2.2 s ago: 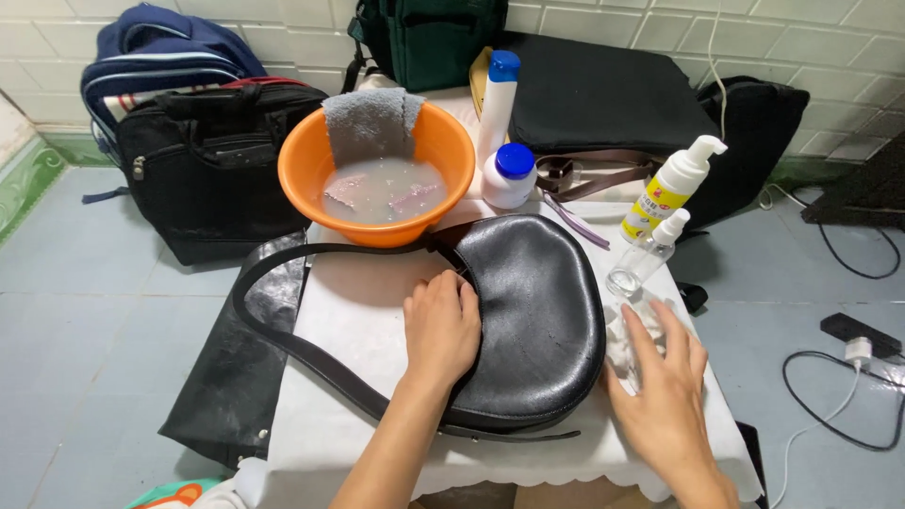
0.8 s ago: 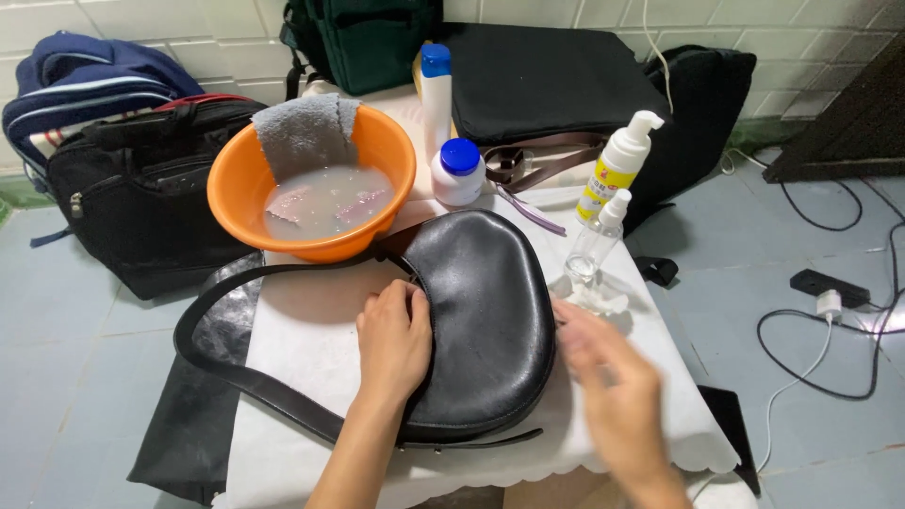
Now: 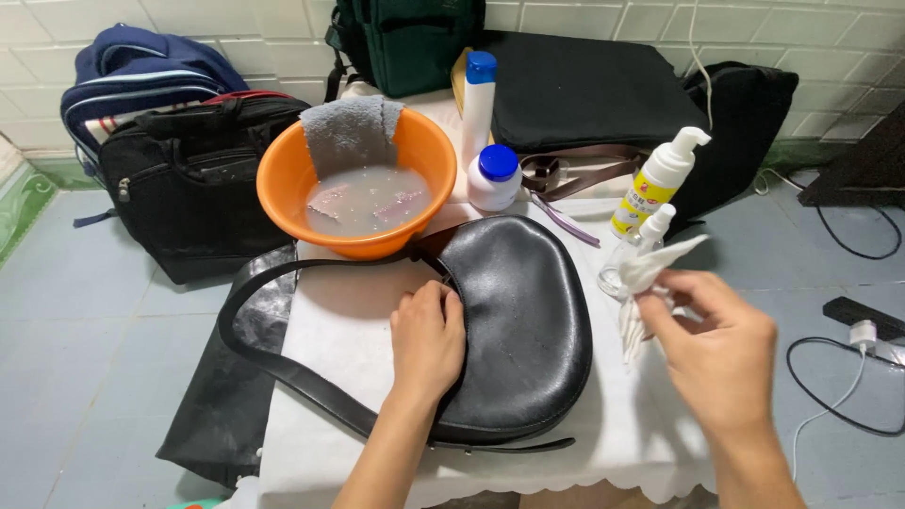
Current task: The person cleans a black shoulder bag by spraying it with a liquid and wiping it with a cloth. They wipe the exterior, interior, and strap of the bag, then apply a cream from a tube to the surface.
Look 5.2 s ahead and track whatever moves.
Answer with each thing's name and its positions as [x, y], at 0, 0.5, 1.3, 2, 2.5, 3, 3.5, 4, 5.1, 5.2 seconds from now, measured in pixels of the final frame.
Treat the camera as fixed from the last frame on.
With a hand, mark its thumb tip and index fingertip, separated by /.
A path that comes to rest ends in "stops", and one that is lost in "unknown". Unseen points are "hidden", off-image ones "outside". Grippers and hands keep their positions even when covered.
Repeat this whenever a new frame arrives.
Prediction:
black leather shoulder bag: [516, 328] [516, 328] [514, 342] [475, 372] [481, 382] [481, 382] [491, 363] [487, 333] stops
crumpled white wipe: [641, 283] [520, 134] [483, 186] [457, 221] stops
orange cream tube: hidden hidden hidden hidden hidden hidden [586, 205] [619, 411] [585, 413] [583, 398]
left hand: [454, 297]/[453, 304] [451, 295]/[453, 306] [451, 296]/[450, 306] [448, 332]/[415, 354] [456, 362]/[424, 357] [457, 360]/[423, 341] [469, 327]/[432, 283] [568, 434]/[579, 384] [493, 454]/[488, 422] [485, 446]/[479, 407]
right hand: [644, 302]/[649, 275] [514, 157]/[508, 111] [454, 199]/[462, 177] [542, 340]/[543, 303] [481, 214]/[475, 202] [460, 193]/[449, 187] [660, 228]/[635, 231] [661, 397]/[632, 417] [552, 433]/[529, 371] [552, 414]/[526, 388]

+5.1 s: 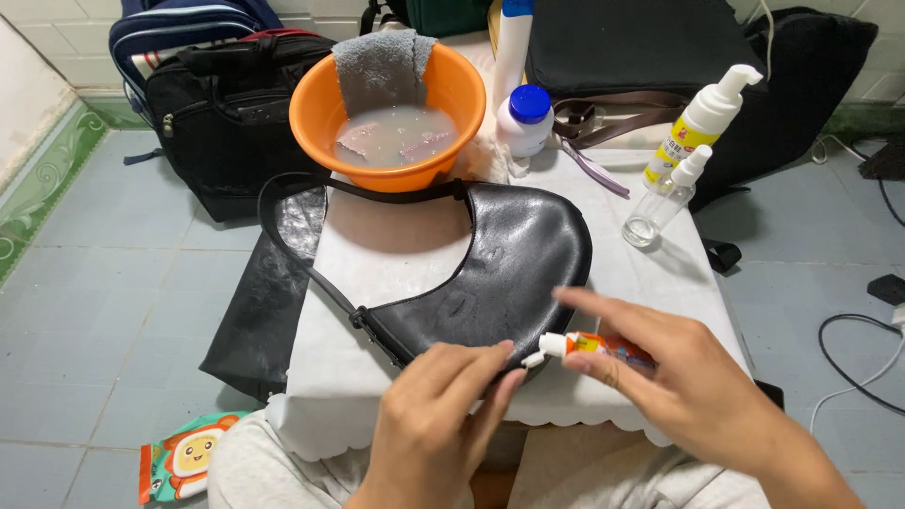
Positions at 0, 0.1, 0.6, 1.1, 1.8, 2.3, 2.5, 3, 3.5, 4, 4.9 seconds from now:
black leather shoulder bag: [509, 283] [509, 283] [509, 283] [509, 283] [509, 283] [509, 283] [515, 297] [509, 305] stops
orange cream tube: [608, 352] [607, 338] [604, 293] [591, 281] [593, 334] [591, 338] [569, 272] [602, 284] [582, 280] [561, 280] [584, 268]
left hand: [515, 379]/[512, 349] [508, 371]/[504, 335] [516, 388]/[489, 346] [515, 353]/[490, 320] [519, 324]/[523, 310] [540, 328]/[540, 320] [517, 267]/[525, 273] [525, 250]/[519, 292] [521, 256]/[512, 310] [504, 264]/[500, 306] [483, 233]/[511, 251]
right hand: [574, 368]/[555, 311] [574, 351]/[551, 326] [571, 307]/[563, 299] [562, 303]/[527, 273] [565, 315]/[573, 347] [572, 318]/[580, 351] [544, 260]/[568, 291] [538, 262]/[548, 279] [523, 270]/[551, 285] [513, 259]/[532, 282] [555, 222]/[585, 272]

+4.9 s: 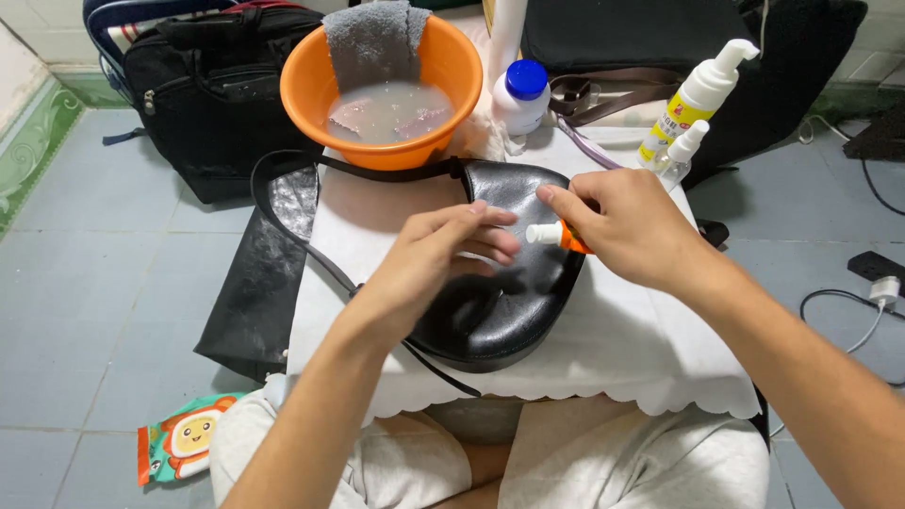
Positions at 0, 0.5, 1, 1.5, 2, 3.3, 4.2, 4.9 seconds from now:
black leather shoulder bag: [509, 276] [509, 276] [509, 276] [509, 276] [509, 276] [515, 241] [514, 264] [501, 265]
orange cream tube: [583, 238] [608, 251] [589, 283] [584, 238] [562, 223] [618, 323] [645, 277] [617, 270]
left hand: [479, 202]/[508, 222] [536, 271]/[527, 254] [540, 298]/[537, 248] [498, 272]/[505, 237] [487, 289]/[469, 264] [573, 273]/[574, 256] [570, 285]/[509, 214] [491, 368]/[495, 334]
right hand: [553, 191]/[583, 242] [547, 185]/[596, 233] [556, 252]/[542, 262] [547, 220]/[555, 233] [563, 206]/[574, 200] [597, 225]/[572, 260] [637, 202]/[625, 232] [588, 252]/[582, 261]

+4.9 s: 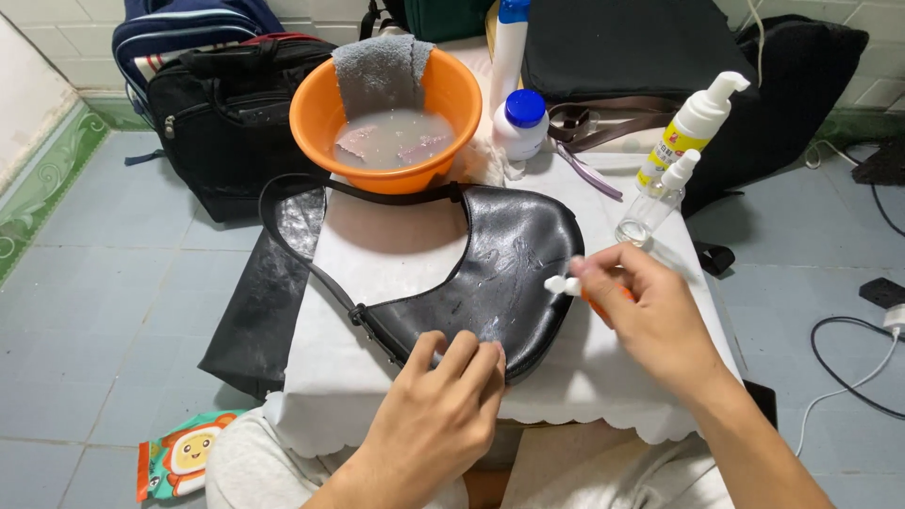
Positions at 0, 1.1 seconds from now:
orange cream tube: [611, 293] [596, 281]
left hand: [486, 387]/[490, 354] [460, 354]/[458, 358]
right hand: [583, 275]/[577, 283] [580, 286]/[559, 250]

